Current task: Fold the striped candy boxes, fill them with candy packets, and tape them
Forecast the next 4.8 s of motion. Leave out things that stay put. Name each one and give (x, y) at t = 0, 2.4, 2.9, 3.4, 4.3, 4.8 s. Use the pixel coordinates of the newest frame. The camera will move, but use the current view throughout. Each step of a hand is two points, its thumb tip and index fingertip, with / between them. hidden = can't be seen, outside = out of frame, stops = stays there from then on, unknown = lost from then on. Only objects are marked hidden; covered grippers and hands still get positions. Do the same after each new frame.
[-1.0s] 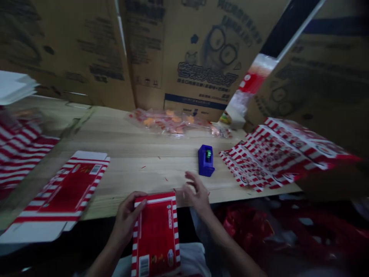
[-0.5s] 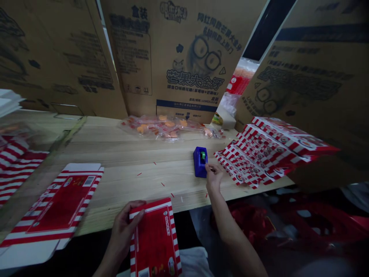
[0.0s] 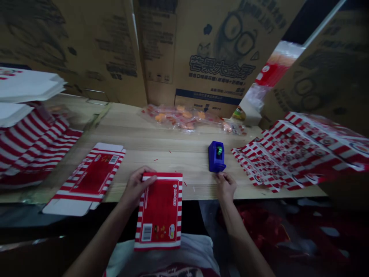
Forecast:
red-and-white striped candy box: (160, 211) (291, 126) (345, 128) (307, 113) stops
red-and-white striped candy box: (92, 177) (92, 177) (92, 177) (101, 162) (152, 195) (152, 192)
right hand: (220, 171)/(219, 175) (354, 120)/(340, 120) outside (249, 149)/(248, 144) (165, 169)/(167, 167) (164, 167)/(165, 169)

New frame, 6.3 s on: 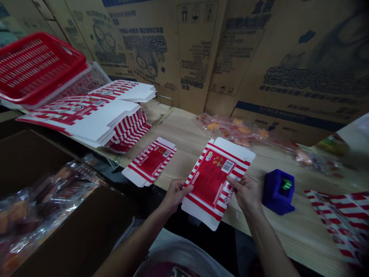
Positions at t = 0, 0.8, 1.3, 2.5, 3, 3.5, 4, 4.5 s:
red-and-white striped candy box: (212, 182) (204, 216) (207, 219) (207, 223) (207, 226) (207, 213) (196, 206) (193, 205)
left hand: (195, 188)/(196, 192) (200, 189)/(198, 175) (204, 182)/(203, 178) (203, 189)/(203, 191) (202, 198)/(203, 194) (199, 181)/(197, 174) (205, 178)/(202, 174) (210, 177)/(209, 176)
right hand: (227, 177)/(230, 171) (223, 196)/(224, 184) (228, 192)/(227, 184) (224, 198)/(225, 201) (226, 205)/(225, 204) (289, 202)/(288, 201) (289, 209)/(279, 207) (265, 207)/(262, 211)

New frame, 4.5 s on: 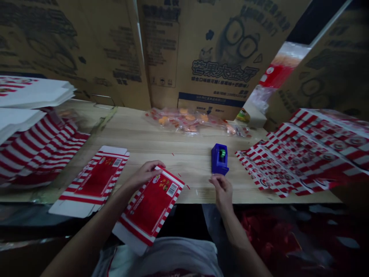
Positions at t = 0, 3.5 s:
red-and-white striped candy box: (151, 206) (151, 189)
left hand: (164, 171)/(165, 170) (158, 205)/(155, 175)
right hand: (211, 176)/(211, 180) (176, 175)/(169, 172)

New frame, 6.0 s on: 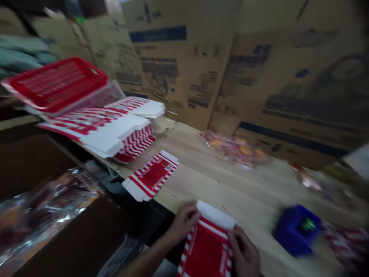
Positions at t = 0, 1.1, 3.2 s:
red-and-white striped candy box: (208, 248) (206, 262) (211, 269)
left hand: (202, 215)/(200, 223) (201, 212)/(199, 217) (215, 224)/(210, 224)
right hand: (228, 232)/(228, 236) (223, 223)/(225, 229) (304, 259)/(295, 260)

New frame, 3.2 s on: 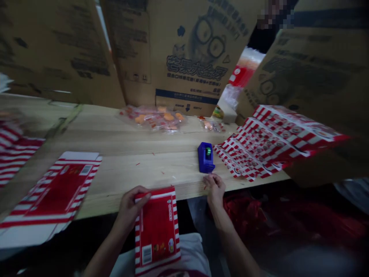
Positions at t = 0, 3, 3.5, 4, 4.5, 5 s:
red-and-white striped candy box: (157, 229) hidden hidden hidden (259, 109) (259, 109)
red-and-white striped candy box: (58, 194) (49, 192) (121, 199) (132, 199) (132, 184) (134, 193)
left hand: (151, 194)/(149, 196) (73, 184)/(35, 167) (136, 211)/(124, 176) (146, 215)/(137, 180) (137, 198)/(115, 166) (117, 183)/(114, 183)

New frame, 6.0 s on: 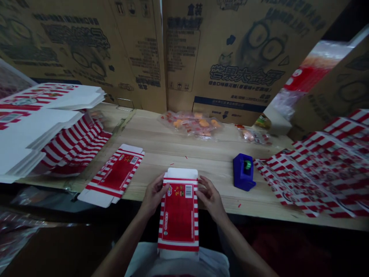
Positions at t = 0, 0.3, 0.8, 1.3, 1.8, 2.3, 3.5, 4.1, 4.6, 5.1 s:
red-and-white striped candy box: (179, 213) (181, 215) (182, 215) (182, 218) (183, 221) (180, 223) (171, 207) (162, 229) (168, 220) (169, 183)
left hand: (170, 185)/(169, 172) (171, 180)/(173, 178) (173, 178)/(175, 176) (174, 183)/(176, 184) (174, 184)/(173, 189) (175, 191)/(174, 194) (177, 175)/(174, 172) (188, 193)/(187, 191) (185, 198)/(187, 195) (146, 177)/(142, 172)
right hand: (196, 192)/(199, 179) (196, 183)/(194, 183) (196, 181)/(195, 182) (194, 185)/(192, 187) (194, 187)/(195, 189) (194, 194)/(194, 196) (249, 187)/(241, 187) (193, 200)/(199, 204) (189, 208)/(187, 204) (207, 127)/(206, 131)

